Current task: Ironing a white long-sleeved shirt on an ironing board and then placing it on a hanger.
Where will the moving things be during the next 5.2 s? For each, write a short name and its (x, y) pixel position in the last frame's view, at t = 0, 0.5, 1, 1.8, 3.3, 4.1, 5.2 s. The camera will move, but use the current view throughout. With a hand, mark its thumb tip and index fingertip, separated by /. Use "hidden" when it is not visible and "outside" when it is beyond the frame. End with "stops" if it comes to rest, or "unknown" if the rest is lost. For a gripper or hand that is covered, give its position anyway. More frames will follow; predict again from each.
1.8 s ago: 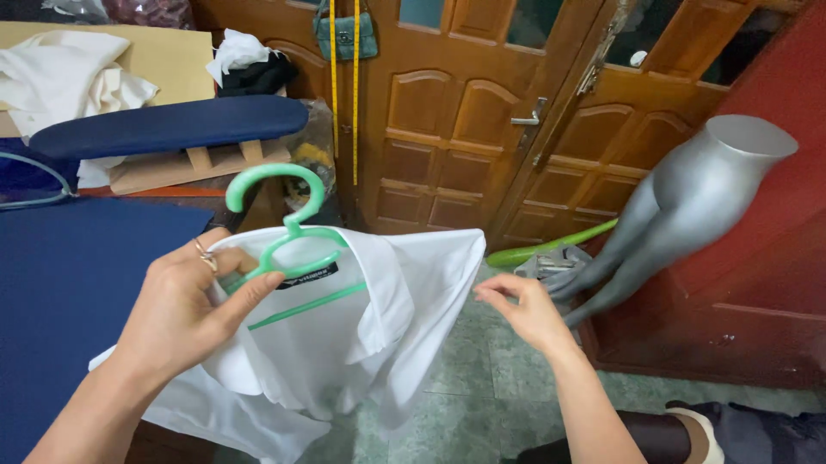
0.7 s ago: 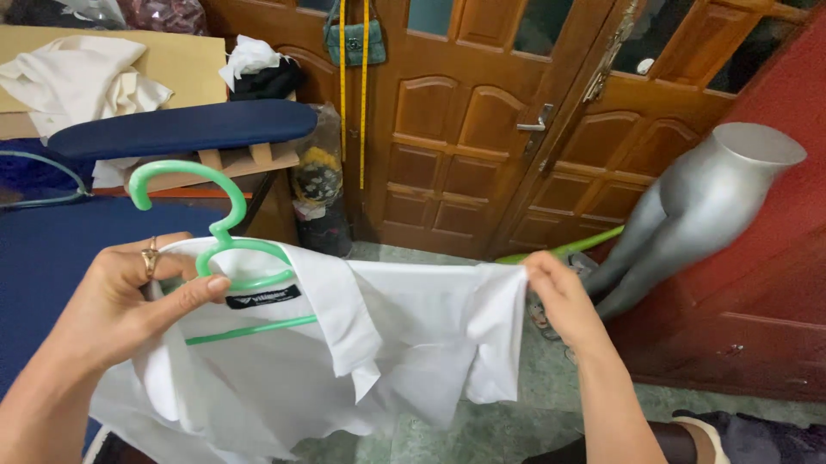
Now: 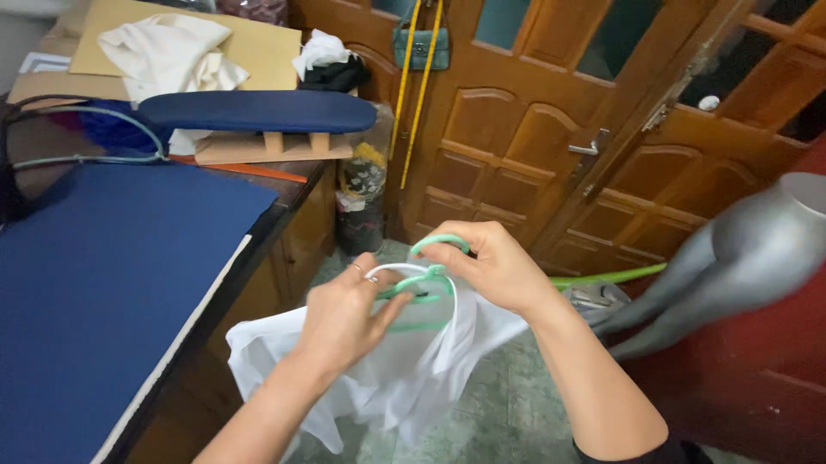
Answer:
white long-sleeved shirt: (394, 367) (394, 366) (370, 372) (324, 377) outside outside outside
green plastic hanger: (430, 275) (413, 268) (419, 265) (397, 259) outside (153, 229) (137, 241)
left hand: (408, 302)/(400, 286) (370, 341)/(328, 335) (336, 353)/(332, 363) (163, 377)/(173, 368) outside outside unknown
right hand: (421, 248)/(414, 256) (401, 234)/(395, 252) (406, 237)/(399, 253) (394, 232)/(396, 255) outside (129, 172)/(125, 188) (94, 283)/(80, 291)

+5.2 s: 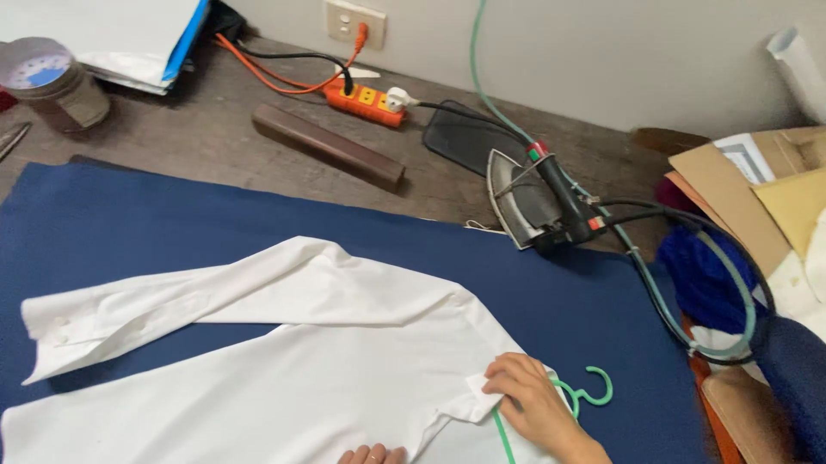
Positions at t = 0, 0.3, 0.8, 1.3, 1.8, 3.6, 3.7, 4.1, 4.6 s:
white long-sleeved shirt: (323, 380) (326, 382) (301, 393) (304, 389) (293, 380) (250, 410) stops
steam iron with black handle: (542, 200) (542, 200) (542, 200) (542, 200) (542, 200) (524, 203) (513, 215) (394, 352) (360, 371)
right hand: (501, 398)/(489, 394) (459, 378)/(465, 384) (398, 446)/(412, 442) (400, 457)/(417, 455) (436, 327)/(429, 309) (520, 175)/(540, 189) (512, 191)/(535, 208) (390, 358)/(414, 321) (340, 386)/(382, 352)

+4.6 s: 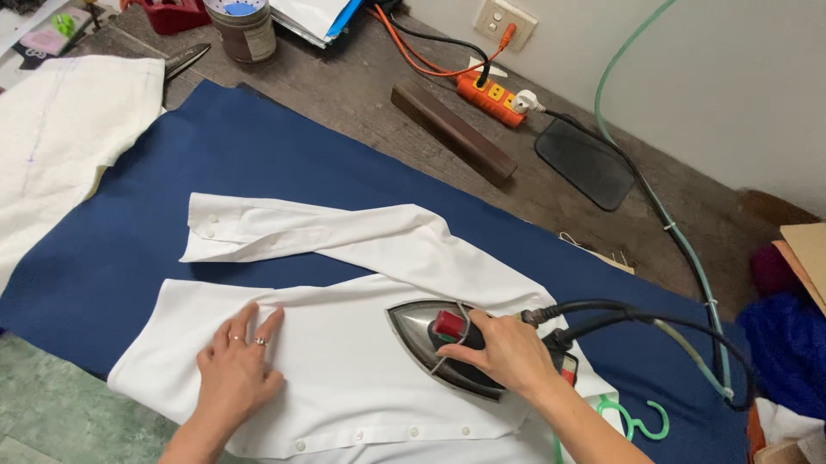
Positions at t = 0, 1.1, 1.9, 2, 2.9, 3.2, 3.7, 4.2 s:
white long-sleeved shirt: (342, 354) (342, 354) (342, 354) (342, 354) (342, 354) (406, 344) (443, 452) outside
green plastic hanger: (629, 420) (629, 420) (629, 420) (629, 420) (629, 420) (629, 420) (689, 439) hidden
steam iron with black handle: (454, 345) (476, 351) (341, 395) (389, 380) (660, 302) (659, 309) stops
left hand: (273, 376)/(278, 312) (261, 375)/(272, 310) (210, 350)/(268, 312) (216, 348)/(267, 310) (235, 345)/(260, 309) (254, 309)/(242, 280) (197, 336)/(192, 332) unknown
right hand: (440, 353)/(478, 334) (467, 372)/(509, 347) (346, 419)/(390, 380) (398, 399)/(427, 363) (686, 277)/(693, 296) (676, 408)/(679, 416) (775, 428)/(760, 435) unknown

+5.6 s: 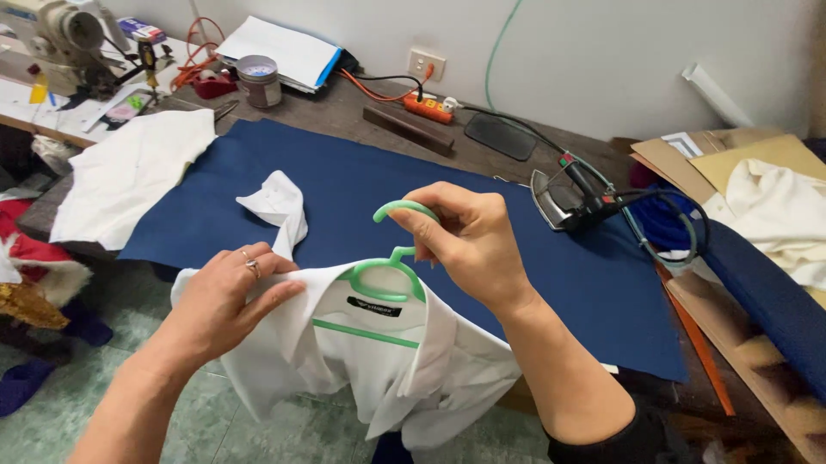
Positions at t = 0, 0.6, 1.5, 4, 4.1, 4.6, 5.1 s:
white long-sleeved shirt: (361, 354) (338, 338) (426, 203) (388, 351) (386, 265) (453, 202) (465, 203)
green plastic hanger: (394, 264) (334, 276) (266, 142) hidden (300, 285) (406, 160) (398, 185)
left hand: (297, 286)/(295, 277) (244, 295)/(232, 288) (236, 189)/(238, 206) unknown
right hand: (399, 214)/(396, 216) (481, 358)/(481, 337) (652, 242)/(647, 241) (622, 411)/(622, 416) (659, 388)/(661, 388) (577, 250)/(579, 248) (436, 306)/(444, 310)

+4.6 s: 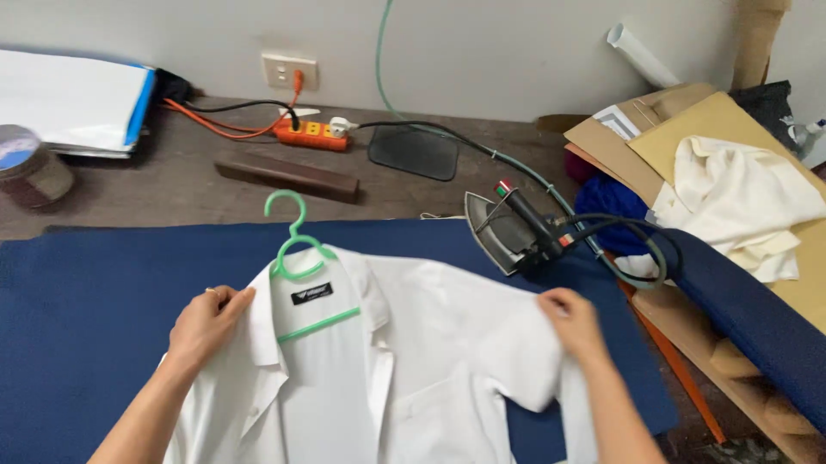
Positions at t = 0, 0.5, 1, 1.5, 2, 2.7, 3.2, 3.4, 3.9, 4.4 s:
white long-sleeved shirt: (381, 367) (398, 365) (396, 385) (394, 375) (352, 369) stops
green plastic hanger: (297, 245) (299, 267) stops
steam iron with black handle: (510, 232) (510, 232) (510, 232) (510, 232) (510, 232) (510, 232) (510, 232) (510, 232) (507, 235) (465, 319)
left hand: (250, 290)/(242, 312) (274, 299)/(262, 297) (356, 326)/(338, 335) (337, 342)/(347, 303) (412, 376)/(406, 324) (439, 404)/(437, 350) (398, 370)/(378, 321) (392, 373)/(377, 329) (324, 422)/(326, 394) (304, 349)/(300, 332)
right hand: (540, 303)/(541, 299) (392, 437)/(403, 438) outside (477, 419)/(477, 419) (456, 364)/(464, 335) (476, 350)/(475, 328) (412, 348)/(417, 308) (480, 270)/(490, 239) (502, 202)/(507, 219) (469, 297)/(478, 307)

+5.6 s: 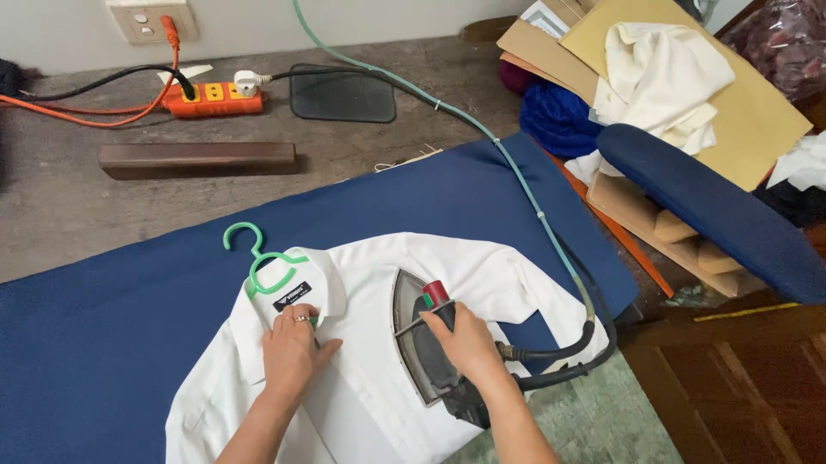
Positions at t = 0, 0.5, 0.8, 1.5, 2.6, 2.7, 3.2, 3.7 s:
white long-sleeved shirt: (368, 354) (368, 354) (368, 354) (368, 354) (486, 373) outside outside outside
green plastic hanger: (263, 260) (263, 260) (263, 260) (263, 260) (404, 265) (487, 307) outside outside
steam iron with black handle: (432, 342) (449, 415) (513, 402) (410, 139) (402, 131) (402, 131) (402, 131) hidden
left hand: (338, 344)/(314, 316) (337, 343)/(315, 316) (336, 345)/(315, 320) (338, 353)/(322, 323) (370, 315)/(368, 308) (440, 355)/(449, 351) outside outside
right hand: (427, 314)/(444, 328) (447, 408)/(445, 374) (527, 403)/(521, 400) (397, 107)/(415, 118) (515, 226)/(496, 186) (594, 296)/(570, 243) outside unknown

